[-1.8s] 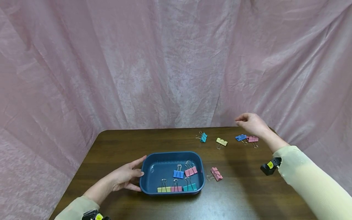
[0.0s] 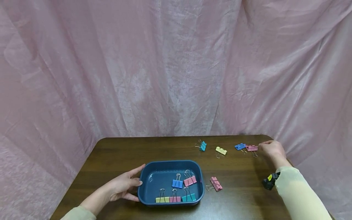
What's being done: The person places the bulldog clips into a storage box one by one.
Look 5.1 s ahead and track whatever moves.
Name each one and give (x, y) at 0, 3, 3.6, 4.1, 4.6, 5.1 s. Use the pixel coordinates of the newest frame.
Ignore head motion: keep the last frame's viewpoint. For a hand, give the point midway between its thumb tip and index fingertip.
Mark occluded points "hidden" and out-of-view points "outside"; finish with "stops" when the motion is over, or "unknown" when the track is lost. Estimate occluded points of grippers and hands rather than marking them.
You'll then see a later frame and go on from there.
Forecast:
pink bulldog clip: (252, 149) hidden hidden (255, 144) (248, 142) hidden

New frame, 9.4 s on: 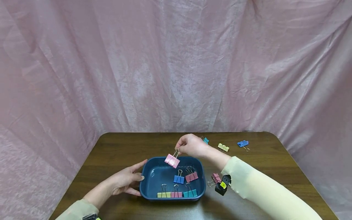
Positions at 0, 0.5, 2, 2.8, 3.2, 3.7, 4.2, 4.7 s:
pink bulldog clip: (172, 161) (166, 168) (166, 174) (166, 177) stops
right hand: (176, 149) (168, 155) (165, 162) (164, 165) stops

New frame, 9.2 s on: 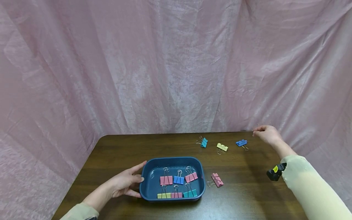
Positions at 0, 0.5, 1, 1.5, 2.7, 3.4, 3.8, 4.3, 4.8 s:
right hand: (251, 132) (252, 136) (249, 139) (247, 141) (244, 142) (246, 143) (245, 140) (245, 134) unknown

